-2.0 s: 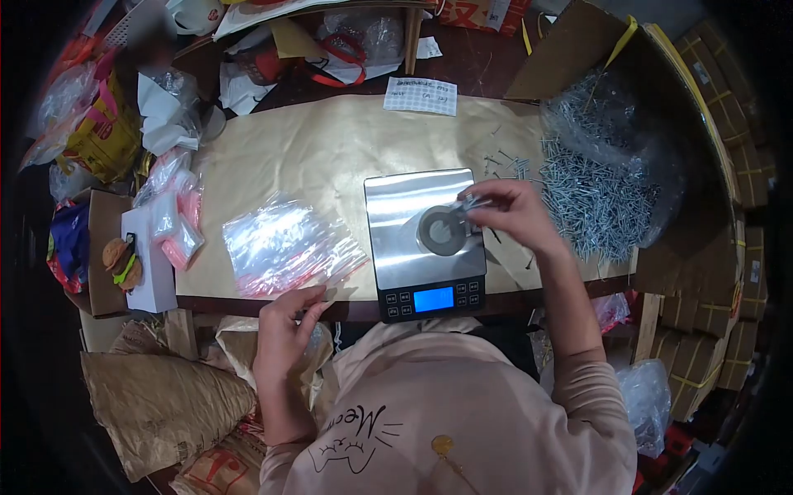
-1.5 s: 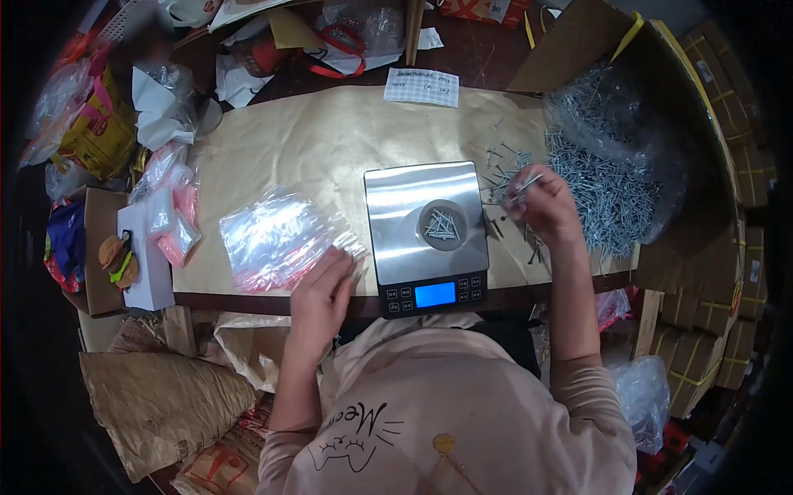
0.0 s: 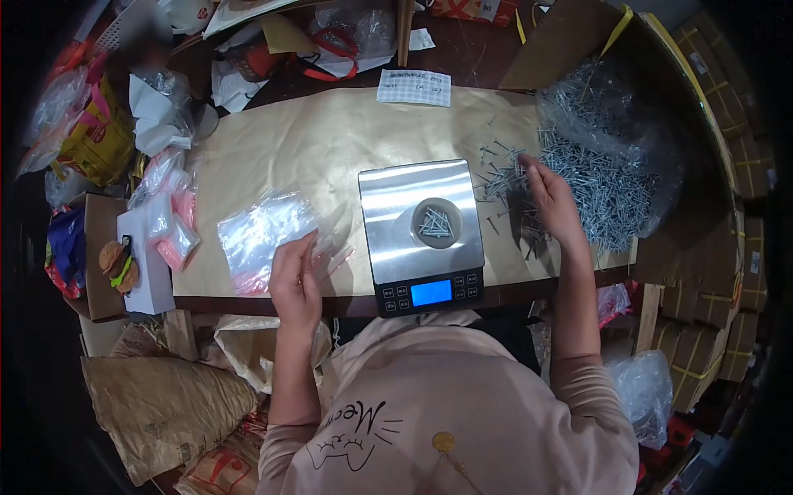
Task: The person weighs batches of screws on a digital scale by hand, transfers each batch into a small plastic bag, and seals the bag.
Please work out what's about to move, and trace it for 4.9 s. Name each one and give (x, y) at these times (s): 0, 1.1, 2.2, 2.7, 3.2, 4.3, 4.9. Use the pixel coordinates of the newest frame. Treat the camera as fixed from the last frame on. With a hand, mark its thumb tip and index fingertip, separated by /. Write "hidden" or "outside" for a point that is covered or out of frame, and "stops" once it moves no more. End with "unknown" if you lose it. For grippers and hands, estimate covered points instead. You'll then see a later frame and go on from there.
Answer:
small grey cup: (436, 223) (438, 224) (441, 258) (433, 225) stops
small clear zip bag: (326, 243) (395, 249) (405, 265) (412, 257) (410, 272) hidden hidden
batch of silver screws: (434, 224) (434, 224) (420, 258) (412, 259) hidden hidden hidden
batch of silver screws: hidden hidden hidden hidden hidden (540, 220) (527, 179)
left hand: (310, 249)/(314, 236) (397, 287)/(383, 286) (418, 284)/(419, 275) (393, 280)/(389, 275) (407, 288)/(406, 279) (297, 330)/(288, 314) (322, 301)/(316, 288)
right hand: (528, 167)/(523, 156) (452, 234)/(454, 189) (459, 277)/(424, 242) (433, 258)/(436, 214) (424, 285)/(433, 278) (529, 242)/(550, 207) (527, 184)/(525, 170)

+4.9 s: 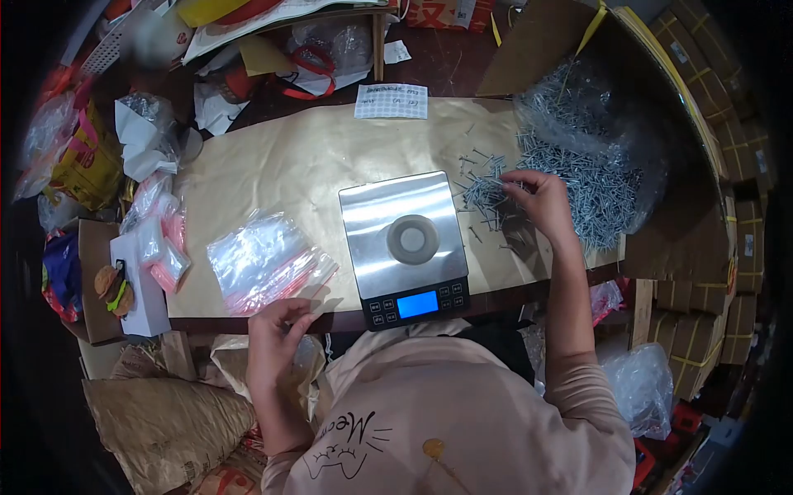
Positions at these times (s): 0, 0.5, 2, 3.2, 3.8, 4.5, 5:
small grey cup: (413, 239) (413, 239) (413, 239) (413, 239) (405, 243) (421, 266) (406, 241)
small clear zip bag: (313, 265) (313, 265) (324, 256) (412, 302) (374, 278) (387, 282) (389, 281)
batch of silver screws: (506, 187) (403, 246) (399, 243) (399, 243) (405, 242) (400, 273) (387, 278)
left hand: (311, 318)/(304, 305) (319, 303)/(314, 291) (331, 290)/(334, 272) (394, 300)/(371, 314) (366, 302)/(360, 297) (387, 299)/(393, 290) (379, 299)/(376, 286)
right hand: (506, 191)/(504, 177) (414, 243)/(405, 232) (394, 255)/(397, 245) (409, 266)/(418, 274) (415, 269)/(410, 214) (435, 283)/(410, 247) (416, 283)/(417, 275)

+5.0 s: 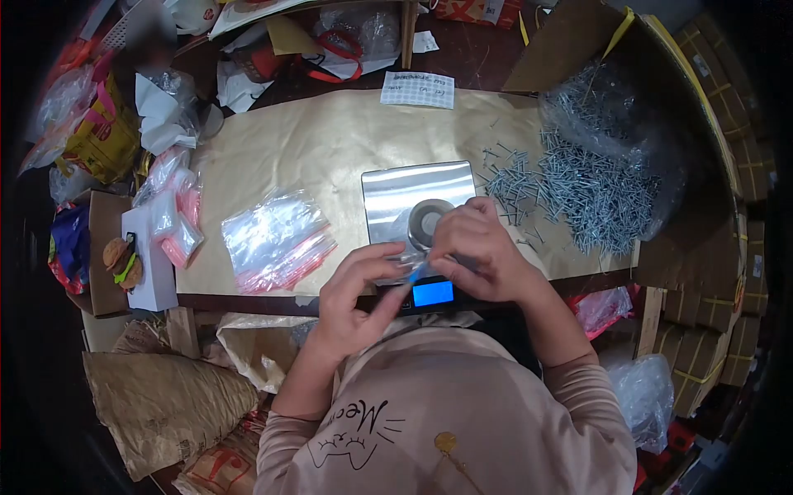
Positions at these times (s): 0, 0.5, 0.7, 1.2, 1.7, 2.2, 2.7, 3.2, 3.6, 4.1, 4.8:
small grey cup: (432, 224) (432, 224) (432, 224) (432, 224) (432, 224) (432, 224) (432, 224) (432, 224) (435, 224) (454, 256) (442, 228)
small clear zip bag: (410, 265) (415, 282) (423, 290) hidden hidden hidden hidden hidden hidden hidden hidden
small clear zip bag: hidden hidden hidden hidden (334, 223) (334, 226) (403, 299) (390, 266) (399, 267) (412, 264) (408, 269)
batch of silver screws: hidden hidden hidden (505, 185) (527, 185) (427, 226) (429, 226) (429, 226) (432, 223) (420, 259) (407, 264)
left hand: (398, 282)/(397, 268) (416, 308)/(415, 302) (392, 300)/(392, 295) (295, 325)/(292, 308) (339, 256)/(346, 245) (331, 255)/(335, 243) (412, 293)/(404, 292) (379, 284)/(360, 297) (394, 292)/(391, 286) (411, 286)/(416, 278) (409, 289)/(410, 274)
right hand: (437, 269)/(439, 260) (424, 310)/(440, 297) (442, 302)/(453, 286) (499, 200)/(505, 171) (531, 185)/(529, 177) (449, 225)/(440, 214) (414, 280)/(412, 277) (448, 237)/(447, 226) (443, 254)/(443, 201) (458, 272)/(440, 235) (434, 284)/(435, 279)

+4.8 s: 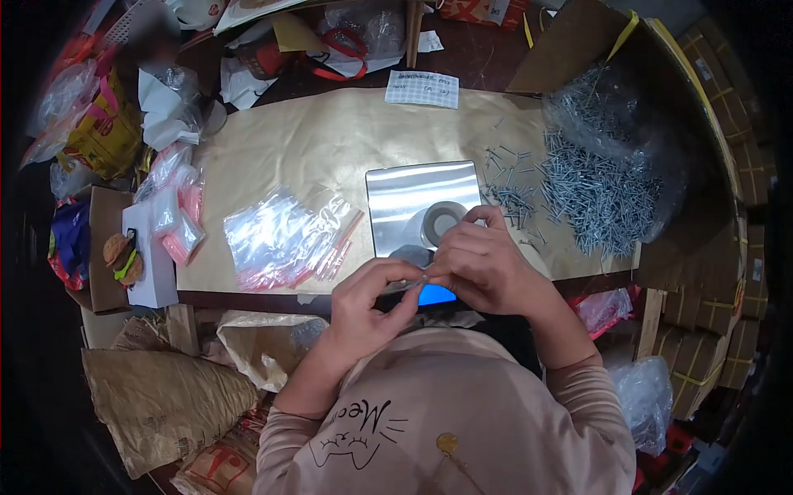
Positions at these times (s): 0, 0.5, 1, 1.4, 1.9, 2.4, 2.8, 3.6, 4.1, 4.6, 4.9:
small clear zip bag: (413, 267) (420, 280) (302, 334) hidden hidden hidden hidden hidden hidden hidden hidden
small clear zip bag: (335, 238) (335, 238) (335, 238) (335, 238) (335, 238) (338, 212) (343, 236) (396, 266) (426, 284) (435, 264) (445, 270)
batch of silver screws: hidden hidden hidden (512, 190) (565, 161) (465, 208) (442, 231) stops
left hand: (413, 288)/(415, 272) (396, 296)/(387, 292) (293, 336)/(284, 334) (325, 302)/(318, 293) (335, 288)/(331, 280) (349, 235)/(351, 219) (332, 220)/(337, 211) (375, 254)/(379, 250) (426, 278)/(412, 259) (436, 276)/(421, 261) (439, 277)/(426, 268)
right hand: (439, 283)/(440, 278) (448, 291)/(458, 277) (511, 252)/(537, 195) (497, 194)/(513, 181) (569, 136)/(558, 147) (470, 158)/(459, 183) (485, 165)/(467, 191) (458, 212)/(443, 210) (427, 259)/(422, 263) (442, 245)/(443, 249) (445, 241)/(448, 241)

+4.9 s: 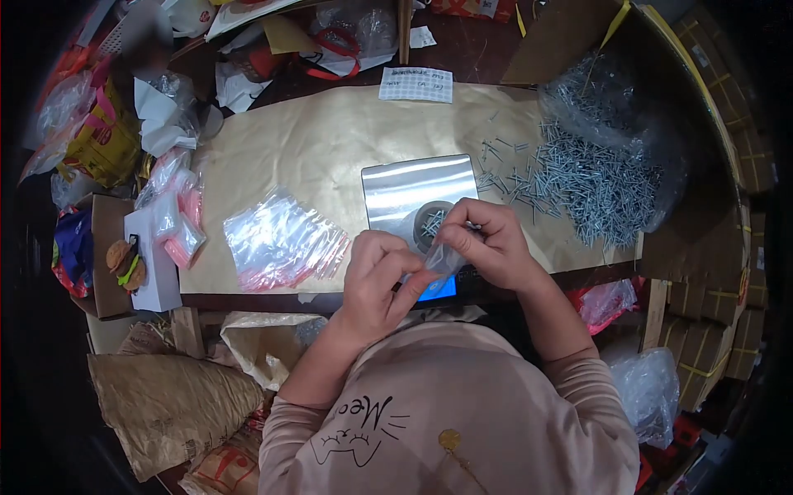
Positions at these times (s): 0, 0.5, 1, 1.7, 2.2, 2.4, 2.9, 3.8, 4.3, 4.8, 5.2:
small clear zip bag: (436, 264) (436, 259) (431, 265) (376, 247) (388, 245) (407, 252) (408, 254) (414, 268) (415, 279) hidden hidden
batch of silver screws: (434, 224) (434, 224) (434, 224) (434, 224) (442, 214) (451, 218) (406, 255) hidden hidden hidden hidden
batch of silver screws: hidden hidden hidden hidden hidden hidden hidden hidden hidden (517, 186) (539, 185)
left hand: (434, 271)/(420, 263) (433, 276)/(426, 273) (436, 273)/(424, 257) (366, 261)/(345, 283) (388, 271)/(375, 271) (419, 281)/(417, 271) (409, 265)/(413, 258) (412, 291)/(414, 283) (379, 303)/(357, 306) (334, 295)/(327, 277) (341, 249)/(345, 232)
right hand: (439, 235)/(443, 235) (447, 233)/(452, 237) (439, 246)/(447, 246) (503, 194)/(511, 165) (449, 249)/(449, 190) (457, 252)/(446, 198) (455, 247)/(451, 191) (424, 291)/(442, 278) (451, 268)/(449, 250) (510, 197)/(522, 170) (534, 191)/(535, 180)

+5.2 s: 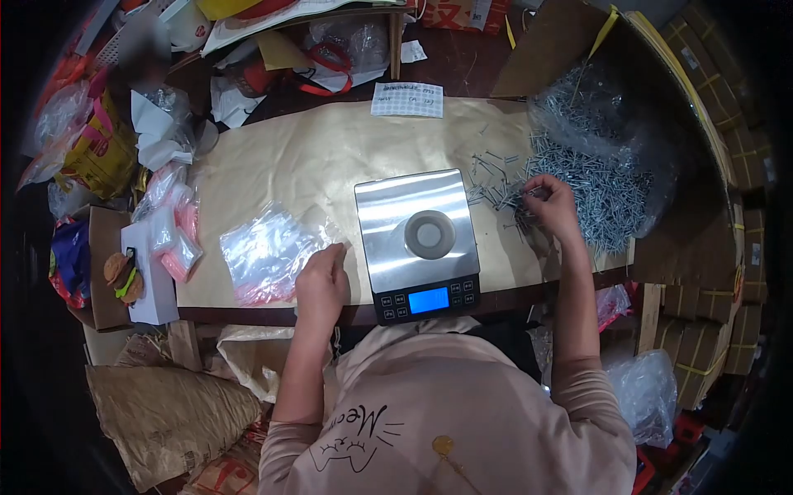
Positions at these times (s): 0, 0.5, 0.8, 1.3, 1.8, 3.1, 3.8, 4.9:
small clear zip bag: (325, 238) (334, 241) (340, 246) (393, 276) (379, 266) (391, 259) (406, 283) (398, 235)
batch of silver screws: (528, 197) (438, 233) (420, 240) (420, 240) (422, 244) (388, 262) hidden (401, 254)
left hand: (335, 264)/(339, 247) (345, 268)/(345, 262) (339, 262)/(343, 252) (402, 291)/(388, 289) (373, 291)/(359, 300) (376, 273)/(374, 270) (405, 306)/(404, 298) (283, 263)/(288, 242)
right hand: (524, 202)/(525, 192) (452, 240)/(442, 232) (475, 222)/(470, 212) (410, 282)/(414, 274) (423, 244)/(427, 230) (438, 253)/(439, 202) (416, 311)/(430, 297) (539, 205)/(544, 184)

